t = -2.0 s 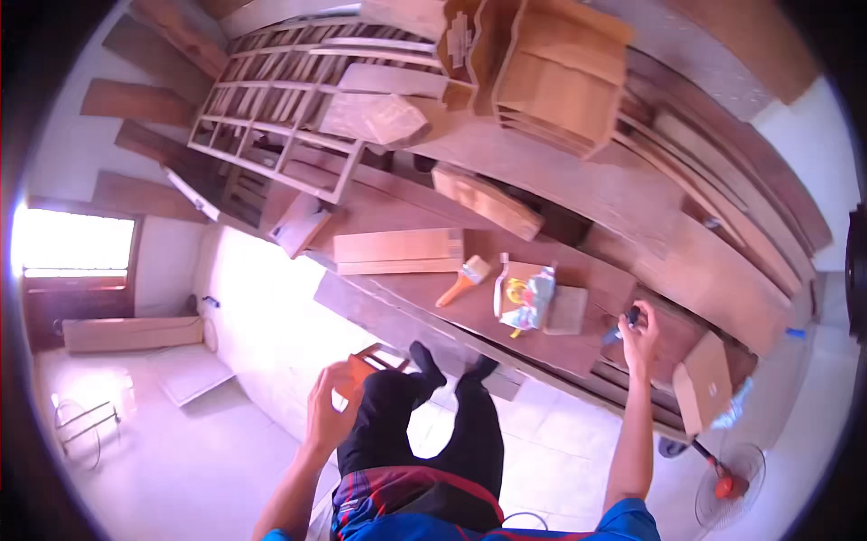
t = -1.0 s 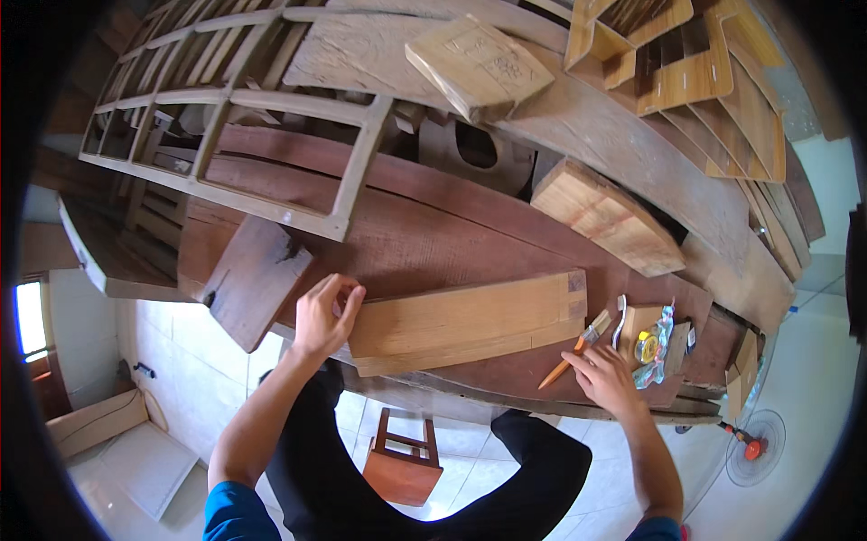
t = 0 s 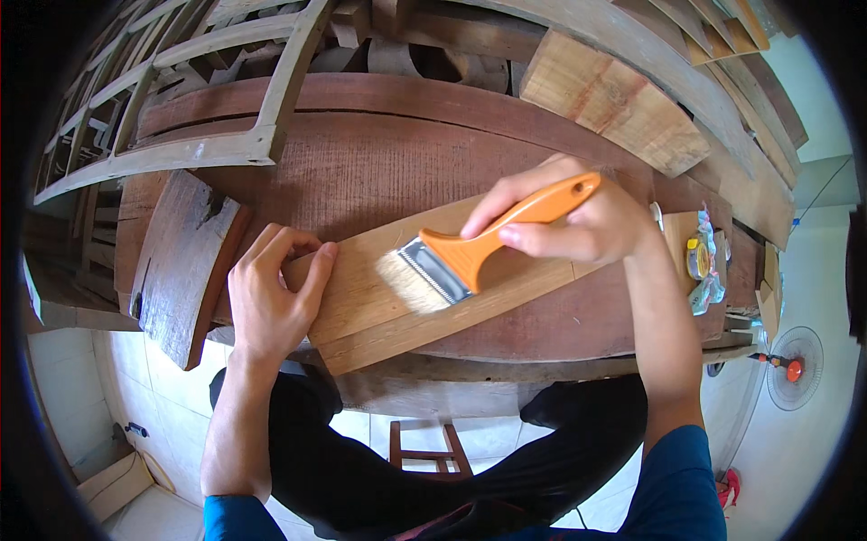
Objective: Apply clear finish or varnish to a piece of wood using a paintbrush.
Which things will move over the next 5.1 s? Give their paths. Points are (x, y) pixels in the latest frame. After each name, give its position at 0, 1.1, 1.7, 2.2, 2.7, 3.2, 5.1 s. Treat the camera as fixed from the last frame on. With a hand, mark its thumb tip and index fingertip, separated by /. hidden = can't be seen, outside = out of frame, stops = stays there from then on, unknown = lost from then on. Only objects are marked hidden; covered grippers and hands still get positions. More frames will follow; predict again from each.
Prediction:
orange-handled paintbrush: (477, 245) hidden outside (480, 301) (521, 299) (528, 292) (588, 282)
long light-brown grooved wooden board: (454, 275) (525, 246) stops
left hand: (329, 249)/(311, 251) (332, 231)/(302, 203) (319, 247)/(300, 205) (309, 288)/(288, 240) (398, 338)/(359, 257) (386, 348)/(367, 251) (381, 333)/(372, 254)
right hand: (510, 229)/(482, 220) outside (609, 534)/(589, 527) (499, 298)/(481, 289) (530, 320)/(524, 297) (543, 306)/(534, 285) (590, 293)/(581, 282)

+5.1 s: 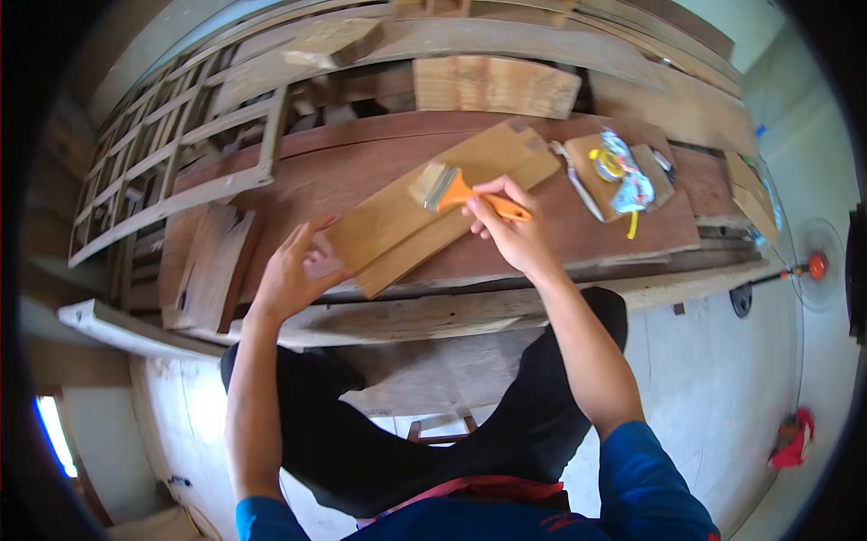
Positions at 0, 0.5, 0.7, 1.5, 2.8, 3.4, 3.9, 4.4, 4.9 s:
orange-handled paintbrush: (463, 193) (426, 236) (479, 185) (429, 233) (409, 245) (407, 258) (403, 266) (442, 226) (536, 172)
right hand: (466, 199)/(465, 199) (447, 225)/(446, 225) (480, 196)/(477, 192) (438, 235)/(440, 235) (428, 243)/(418, 238) (419, 246)/(418, 244) (408, 270)/(412, 260) (435, 238)/(444, 236) (541, 166)/(537, 171)

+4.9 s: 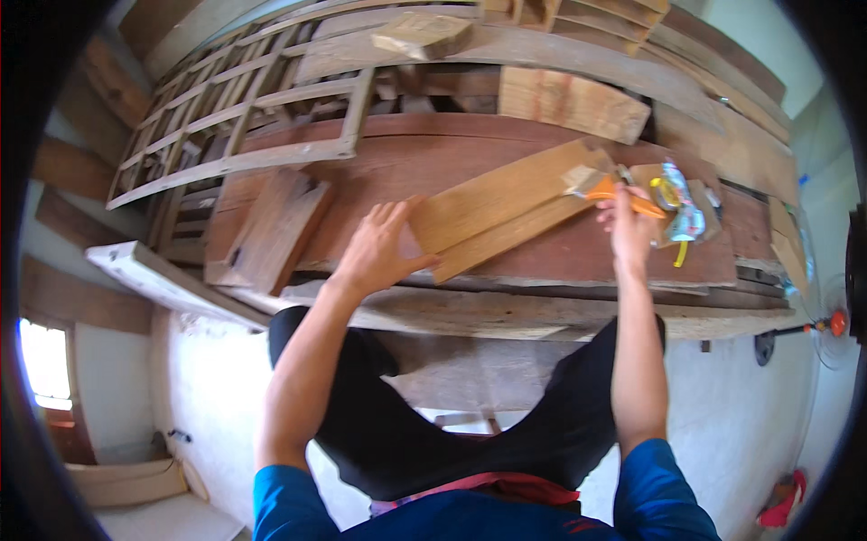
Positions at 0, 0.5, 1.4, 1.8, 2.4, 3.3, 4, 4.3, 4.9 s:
orange-handled paintbrush: (610, 191) (545, 188) (473, 222) (471, 179) (556, 148) (490, 212) (570, 218) (566, 228) (544, 235)
left hand: (432, 260)/(420, 197) (428, 262)/(415, 199) (417, 237)/(411, 189) (393, 215)/(400, 201) (441, 261)/(416, 183) (435, 262)/(414, 200) (440, 266)/(421, 192) (429, 275)/(408, 202) (420, 268)/(418, 201)
right hand: (615, 186)/(610, 190) (548, 191)/(544, 195) (482, 206)/(482, 211) (465, 187)/(470, 196) (542, 144)/(553, 152) (497, 209)/(499, 206) (568, 219)/(568, 221) (561, 233)/(568, 232) (536, 237)/(544, 235)

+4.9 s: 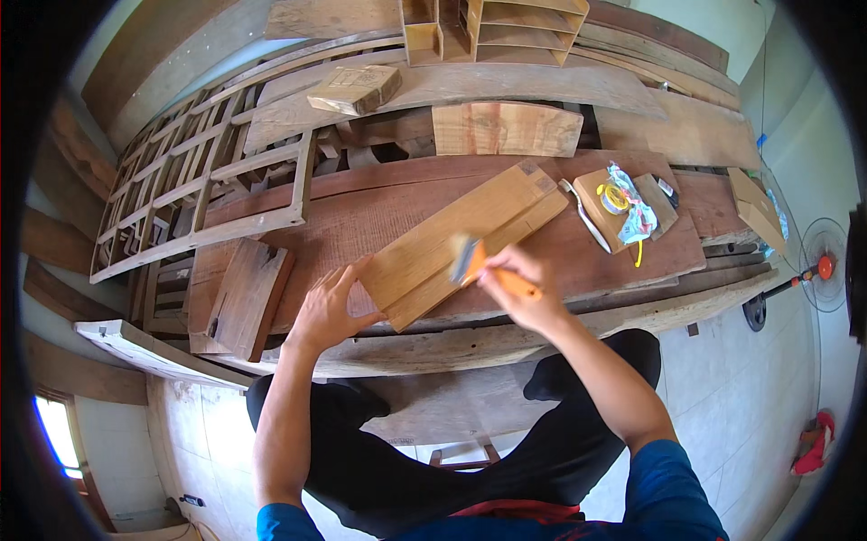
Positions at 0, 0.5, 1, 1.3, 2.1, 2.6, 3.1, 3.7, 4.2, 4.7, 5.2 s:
orange-handled paintbrush: (489, 269) (528, 230) (566, 212) (434, 311) (494, 240) (534, 192) (549, 204) (530, 205) (530, 216) (530, 218) (509, 205)
left hand: (380, 319)/(367, 257) (374, 316)/(365, 256) (377, 316)/(365, 263) (381, 317)/(373, 266) (386, 308)/(370, 266) (404, 250)/(388, 224) (398, 306)/(381, 250) (403, 292)/(369, 257) (396, 282)/(358, 239) (397, 301)/(367, 253) (406, 310)/(385, 247)
right hand: (482, 273)/(490, 269) (517, 235)/(527, 233) (547, 216)/(552, 217) (433, 315)/(441, 306) (493, 251)/(496, 246) (523, 192)/(529, 195) (537, 204)/(540, 206) (534, 197)/(537, 207) (524, 210)/(535, 221) (523, 208)/(533, 219) (495, 213)/(496, 213)

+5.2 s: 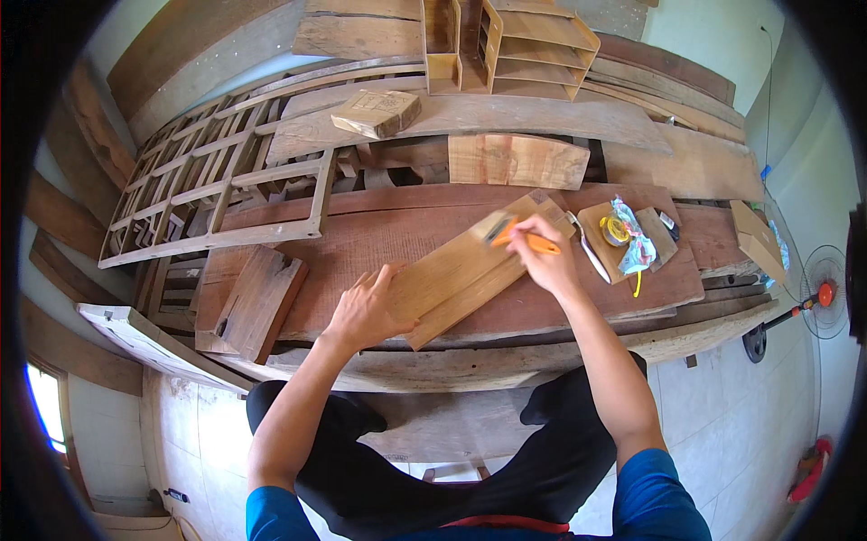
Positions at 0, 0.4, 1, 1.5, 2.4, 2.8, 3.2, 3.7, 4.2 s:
orange-handled paintbrush: (516, 234) (485, 255) (504, 243) (552, 242) (578, 207) (459, 279) (471, 277) (452, 286) (447, 296)
left hand: (413, 327)/(397, 265) (395, 335)/(383, 277) (403, 338)/(386, 280) (414, 332)/(397, 267) (413, 328)/(408, 273) (413, 330)/(404, 270) (395, 337)/(396, 268) (406, 339)/(395, 271) (411, 322)/(394, 261)
right hand: (503, 241)/(504, 241) (482, 257)/(482, 257) (490, 257)/(493, 252) (547, 241)/(550, 242) (571, 215)/(570, 206) (469, 288)/(459, 276) (489, 274)/(478, 279) (462, 281)/(448, 282) (459, 286)/(454, 285)

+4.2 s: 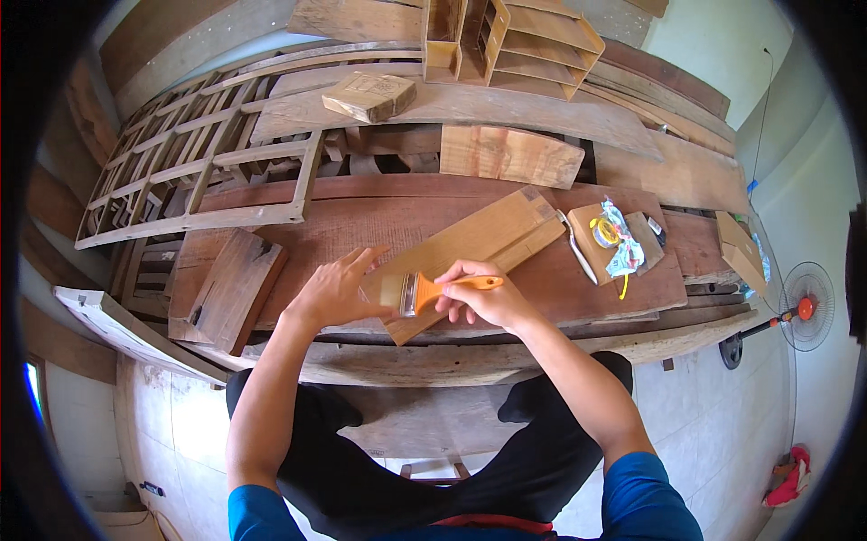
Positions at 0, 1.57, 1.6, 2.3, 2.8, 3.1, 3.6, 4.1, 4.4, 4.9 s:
orange-handled paintbrush: (433, 289) (505, 229) (508, 220) (563, 205) (569, 204) (570, 217) (481, 246) (404, 282) (429, 291) (480, 255)
left hand: (395, 315)/(378, 250) (398, 319)/(392, 268) (398, 319)/(392, 268) (397, 320)/(392, 270) (397, 320)/(390, 271) (396, 323)/(391, 265) (356, 303)/(357, 272) (346, 279)/(353, 273) (352, 276)/(353, 270) (381, 322)/(373, 267)
right hand: (446, 279)/(442, 278) (506, 237)/(502, 238) (510, 231)/(506, 232) (562, 208)/(559, 205) (571, 209)/(567, 210) (580, 212)/(577, 210) (491, 248)/(484, 245) (420, 286)/(411, 281) (444, 277)/(438, 273) (489, 247)/(484, 247)

